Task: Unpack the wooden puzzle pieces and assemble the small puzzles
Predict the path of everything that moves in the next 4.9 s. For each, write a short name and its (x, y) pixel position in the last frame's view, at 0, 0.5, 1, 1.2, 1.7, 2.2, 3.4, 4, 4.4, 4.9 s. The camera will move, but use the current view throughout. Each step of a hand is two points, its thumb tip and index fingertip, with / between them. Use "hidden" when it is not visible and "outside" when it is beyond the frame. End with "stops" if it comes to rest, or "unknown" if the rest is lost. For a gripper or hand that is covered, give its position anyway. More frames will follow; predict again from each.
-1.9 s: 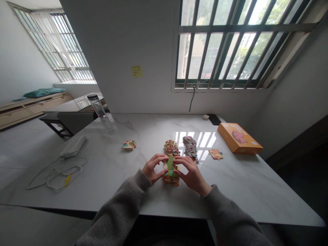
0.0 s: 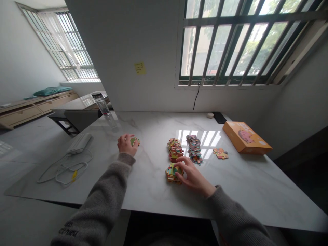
green and cream puzzle piece: (134, 141) (147, 145) (158, 153) (158, 154) (158, 153) (157, 153) hidden hidden hidden hidden
small stack of puzzle pieces: (134, 143) (148, 148) (159, 156) stops
green, teal and yellow puzzle piece: (174, 170) (174, 170) (174, 170) (174, 170) (174, 170) (175, 171) (158, 151) stops
left hand: (136, 141)/(134, 137) (147, 146)/(145, 145) (157, 154)/(155, 150) (156, 164)/(159, 152) (152, 161)/(158, 151) (170, 177)/(174, 168) (156, 159)/(162, 152) (156, 159)/(160, 152) (169, 174)/(174, 170) (171, 174)/(172, 168)
right hand: (177, 173)/(174, 168) (178, 171)/(174, 166) (178, 171)/(175, 166) (178, 174)/(175, 168) (178, 175)/(174, 166) (179, 177)/(175, 164) (183, 159)/(181, 152) (182, 164)/(178, 158) (178, 179)/(174, 172) (178, 175)/(174, 168)

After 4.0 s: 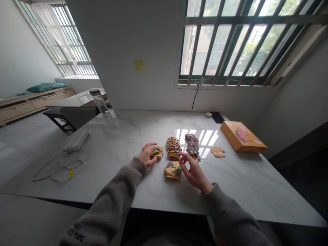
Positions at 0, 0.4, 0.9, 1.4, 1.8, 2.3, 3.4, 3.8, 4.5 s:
yellow and blue patterned puzzle piece: (173, 169) (173, 170) (174, 167) (213, 153) (216, 151) stops
yellow and red puzzle piece: hidden hidden hidden (174, 170) (174, 170) (174, 170) (174, 165) (171, 159) (172, 159)
left hand: (155, 157)/(159, 151) (168, 171)/(173, 168) (170, 172)/(171, 166) (168, 169)/(172, 161) (167, 167)/(171, 162) (168, 168)/(171, 167) (170, 168)/(170, 161) (169, 162)/(169, 154) (170, 163)/(169, 156)
right hand: (181, 161)/(177, 156) (177, 176)/(173, 170) (177, 173)/(173, 166) (212, 155)/(208, 149) (220, 153)/(217, 150) (217, 152)/(214, 151) (178, 170)/(176, 162) (174, 171)/(174, 162) (174, 171)/(176, 160)

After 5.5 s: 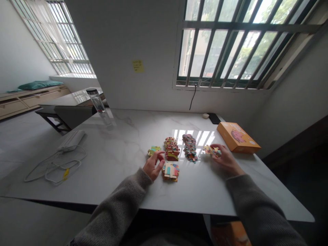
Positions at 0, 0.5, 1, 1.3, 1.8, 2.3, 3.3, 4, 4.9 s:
cream, teal and red puzzle piece: (171, 169) (171, 169) (172, 170) (172, 170) (171, 167) (173, 159) (156, 150) stops
left hand: (164, 161)/(165, 154) (164, 163)/(167, 157) (165, 174)/(170, 168) (168, 173)/(169, 166) (168, 170)/(168, 162) (168, 170)/(170, 164) (152, 155)/(152, 151) stops
right hand: (212, 154)/(210, 147) (219, 155)/(215, 148) (183, 169)/(178, 166) (176, 174)/(174, 170) (179, 168)/(176, 161) (178, 158)/(177, 156) (182, 160)/(178, 156) (178, 164)/(173, 163) (176, 168)/(172, 165)

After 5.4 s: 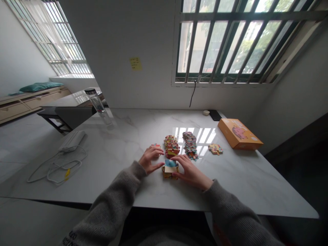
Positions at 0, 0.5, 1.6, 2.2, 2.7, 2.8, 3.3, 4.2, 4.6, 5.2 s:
blue and cream puzzle piece: (171, 165) (170, 165) (155, 149) stops
light blue and orange puzzle piece: hidden hidden (170, 167) (171, 166) (170, 165) (172, 163) (214, 146) stops
left hand: (163, 163)/(164, 155) (169, 170)/(170, 162) (153, 154)/(155, 150) (165, 165)/(168, 161) (165, 170)/(171, 162) (166, 170)/(171, 158) (163, 164)/(168, 156) (166, 172)/(171, 165) (165, 173)/(170, 166) (166, 172)/(169, 155)
right hand: (173, 173)/(170, 160) (173, 170)/(172, 158) (178, 165)/(172, 158) (173, 171)/(171, 162) (174, 171)/(171, 162) (178, 167)/(174, 159) (218, 151)/(215, 143) (204, 153)/(200, 151) (177, 171)/(174, 167) (178, 169)/(174, 159)

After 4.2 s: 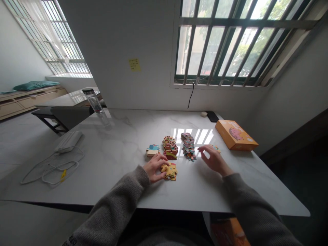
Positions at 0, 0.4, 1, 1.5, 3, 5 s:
yellow puzzle piece: (170, 170) (168, 170) (169, 166) (212, 147) stops
yellow puzzle piece with green patch: hidden hidden hidden (169, 171) (169, 171) (169, 159)
left hand: (164, 173)/(169, 166) (163, 174)/(168, 166) (164, 173)/(167, 156) (165, 175)/(169, 157) (166, 173)/(169, 160) (168, 169)/(167, 162)
right hand: (202, 153)/(198, 152) (175, 171)/(172, 168) (176, 170)/(172, 160) (217, 151)/(216, 144) (212, 152)/(209, 143) (173, 163)/(174, 146)

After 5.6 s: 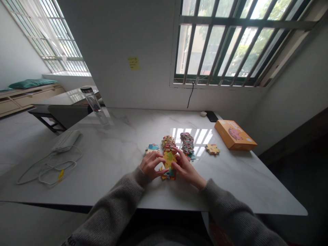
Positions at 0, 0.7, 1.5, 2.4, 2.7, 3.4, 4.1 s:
yellow puzzle piece with green patch: (170, 159) (167, 163) (153, 149) (153, 147) (153, 147) (153, 147) hidden
green and blue striped puzzle piece: (169, 174) (169, 174) (169, 174) (169, 167) (169, 156) (169, 159) (153, 148)
left hand: (168, 169)/(165, 163) (163, 171)/(168, 164) (150, 154)/(152, 149) (164, 171)/(167, 163) (168, 164)/(164, 156) (161, 168)/(166, 161) (150, 154)/(152, 149)
right hand: (172, 162)/(172, 148) (172, 162)/(170, 157) (176, 162)/(172, 155) (171, 171)/(171, 163) (173, 159)/(172, 150) (174, 158)/(172, 146) (175, 161)/(174, 148)

